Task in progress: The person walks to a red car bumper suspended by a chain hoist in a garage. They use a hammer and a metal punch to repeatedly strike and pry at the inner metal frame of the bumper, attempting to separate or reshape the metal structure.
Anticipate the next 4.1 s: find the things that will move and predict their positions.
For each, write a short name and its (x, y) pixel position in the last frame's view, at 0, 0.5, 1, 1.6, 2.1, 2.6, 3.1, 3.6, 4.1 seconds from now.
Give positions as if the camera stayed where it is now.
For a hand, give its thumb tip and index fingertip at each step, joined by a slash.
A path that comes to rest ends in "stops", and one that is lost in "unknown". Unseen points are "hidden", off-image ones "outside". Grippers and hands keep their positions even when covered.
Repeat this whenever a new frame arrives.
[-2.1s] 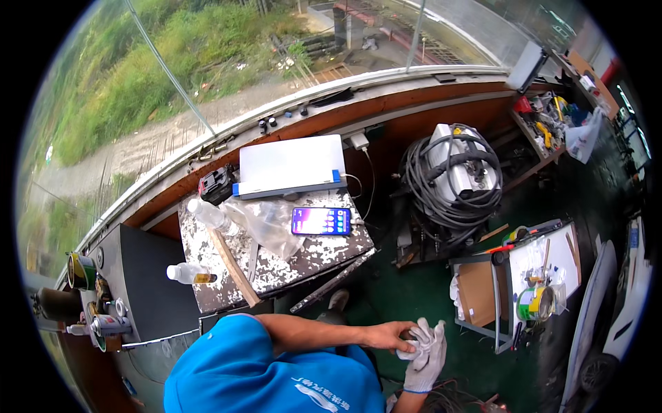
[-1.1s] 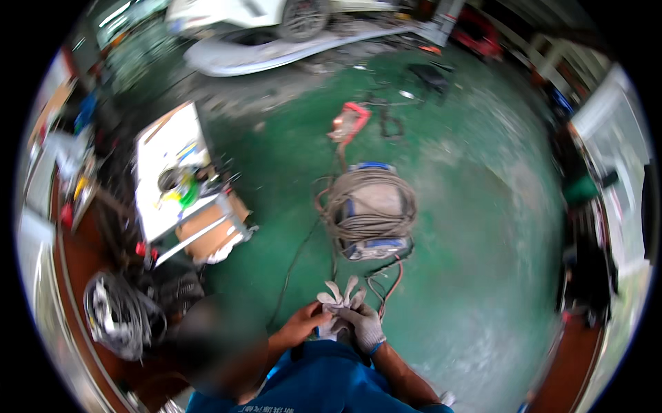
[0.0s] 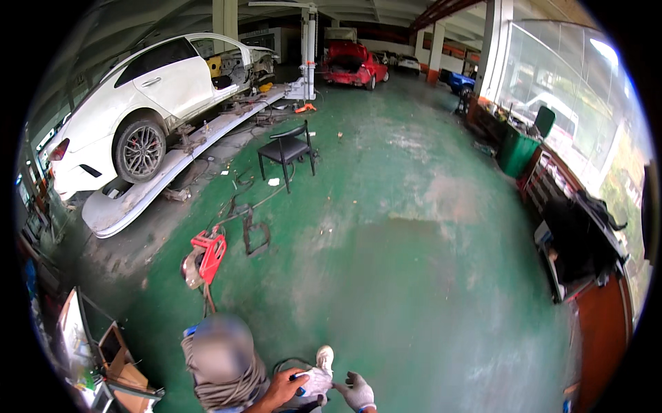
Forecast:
left hand: (308, 378)/(305, 374) (364, 219)/(369, 221) (370, 167)/(368, 165) (366, 130)/(364, 130) (361, 111)/(362, 111) (363, 98)/(364, 98) (360, 91)/(361, 91) (360, 85)/(361, 86) (356, 79)/(357, 81)
right hand: (339, 385)/(350, 375) (374, 217)/(370, 218) (372, 156)/(371, 159) (367, 123)/(366, 124) (364, 109)/(363, 111) (364, 99)/(364, 100) (364, 86)/(363, 87) (360, 79)/(360, 80) (357, 75)/(357, 75)

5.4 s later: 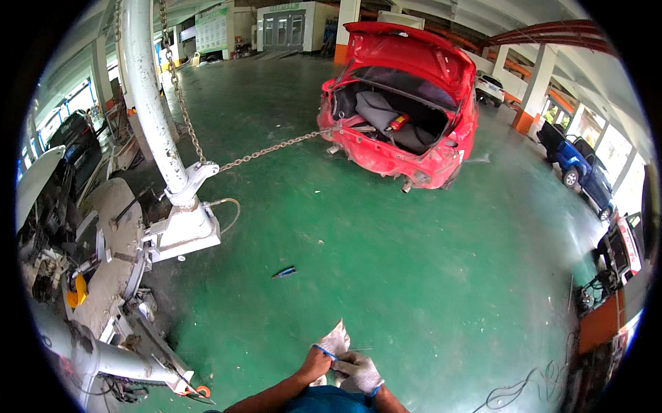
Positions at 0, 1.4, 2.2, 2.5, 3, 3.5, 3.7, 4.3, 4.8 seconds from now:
metal hammer: hidden hidden hidden (375, 142) (375, 142) (375, 142) (380, 144) (380, 131) (354, 154)
left hand: (333, 352)/(340, 338) (346, 143)/(351, 142) (366, 138)/(366, 141) (359, 127)/(361, 134) (345, 144)/(348, 146) (354, 148)/(354, 154) (356, 161)/(357, 167) (360, 184)/(360, 188) (364, 189)/(363, 192)
right hand: (335, 363)/(333, 362) (343, 153)/(345, 152) (363, 131)/(364, 131) (360, 134)/(361, 134) (350, 139)/(349, 141) (365, 139)/(365, 141) (378, 143)/(380, 145) (375, 134)/(375, 135) (352, 155)/(356, 156)

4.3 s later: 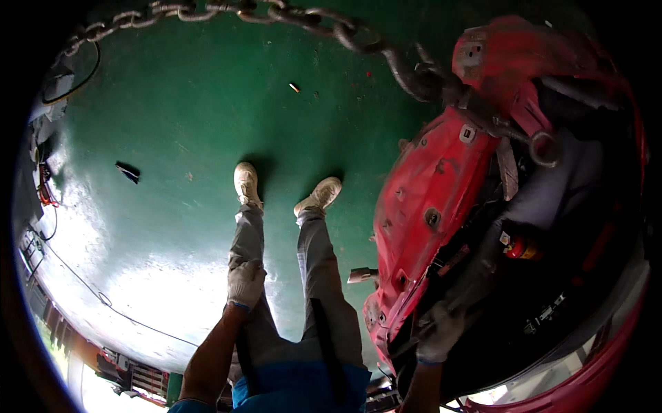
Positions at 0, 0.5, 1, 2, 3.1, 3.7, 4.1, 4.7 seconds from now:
metal hammer: (440, 320) (391, 192) (394, 209) (408, 216) (403, 223) (388, 170) (395, 187) (396, 189)
right hand: (433, 300)/(441, 288) (379, 192)/(380, 205) (384, 205)/(383, 217) (398, 205)/(393, 217) (389, 213)/(387, 223) (375, 164)/(380, 172) (380, 171)/(385, 180) (383, 184)/(386, 191)

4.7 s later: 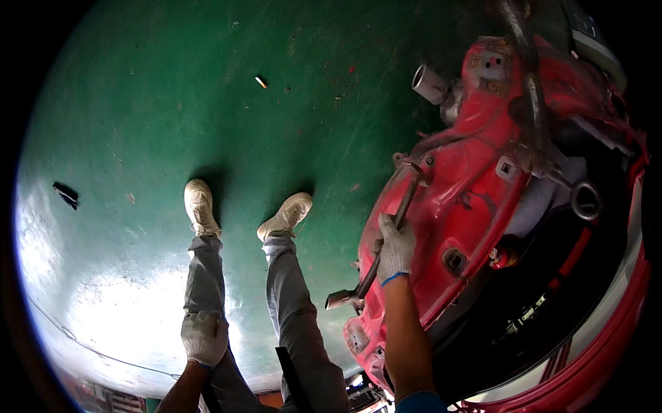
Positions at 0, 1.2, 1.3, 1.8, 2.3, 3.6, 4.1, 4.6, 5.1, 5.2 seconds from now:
metal hammer: (399, 219) (313, 286) (316, 278) (363, 237) (345, 251) (312, 271) (285, 249) (277, 250) stops
left hand: (223, 322)/(218, 320) (290, 247)/(283, 239) (331, 216)/(327, 202) (441, 205)/(454, 173) (415, 192)/(431, 176) (427, 200)/(438, 178) (368, 274)/(388, 280) (358, 287)/(375, 288) (366, 293)/(385, 298) (366, 292)/(384, 297)
right hand: (386, 214)/(388, 222) (305, 293)/(300, 297) (310, 285)/(303, 288) (357, 256)/(345, 245) (333, 269)/(331, 264) (306, 287)/(312, 288) (281, 267)/(287, 264) (269, 265)/(274, 264) (266, 260)/(266, 259) (266, 260)/(266, 259)

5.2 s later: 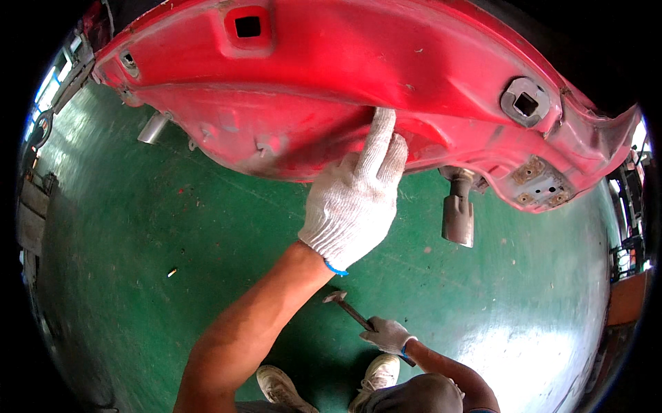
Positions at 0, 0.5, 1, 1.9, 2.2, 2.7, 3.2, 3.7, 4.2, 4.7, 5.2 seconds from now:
metal hammer: (358, 318) (377, 281) (394, 203) (394, 177) (379, 185) (367, 299) (370, 297) (370, 300) (368, 299) (368, 303) (362, 304)
left hand: (383, 189)/(390, 144) (306, 189)/(307, 142) (300, 194)/(299, 147) (301, 197)/(302, 152) (297, 197)/(299, 157) (271, 230)/(271, 207) (268, 200)/(270, 192) (278, 211)/(279, 205) (290, 215)/(290, 211) (277, 216)/(280, 209) (272, 223)/(273, 217)
right hand: (362, 335)/(372, 331) (376, 302)/(385, 290) (387, 236)/(396, 214) (383, 223)/(394, 209) (376, 221)/(385, 221) (369, 313)/(380, 306) (377, 314)/(383, 302) (376, 315)/(381, 302) (370, 316)/(379, 305) (371, 317)/(380, 308) (361, 319)/(369, 317)

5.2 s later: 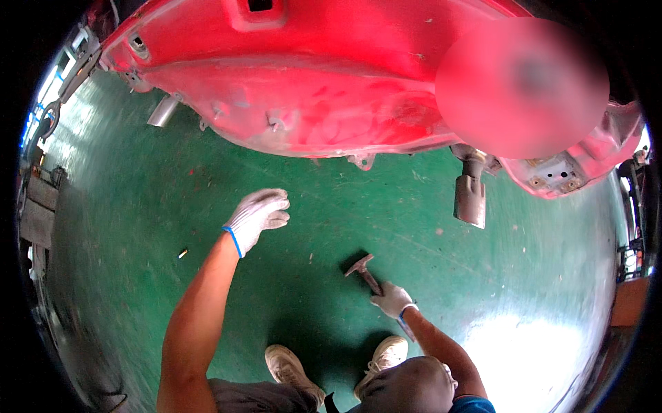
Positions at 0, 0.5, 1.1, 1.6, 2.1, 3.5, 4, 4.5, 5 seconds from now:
metal hammer: (372, 284) (372, 251) (364, 220) (362, 238) (345, 240) (214, 173) (223, 170) (259, 214) (196, 169)
left hand: (283, 201)/(284, 194) (278, 206)/(279, 200) (275, 210)/(276, 204) (272, 209)/(272, 204) (278, 219)/(278, 215) (316, 362)/(316, 351) (320, 363)/(320, 352) (312, 364)/(312, 353) (313, 366)/(314, 357)
right hand: (371, 300)/(379, 297) (362, 243)/(360, 251) (350, 215)/(352, 227) (349, 221)/(348, 232) (336, 240)/(341, 247) (204, 176)/(213, 183) (216, 171)/(223, 179) (253, 223)/(262, 223) (207, 201)/(217, 194)

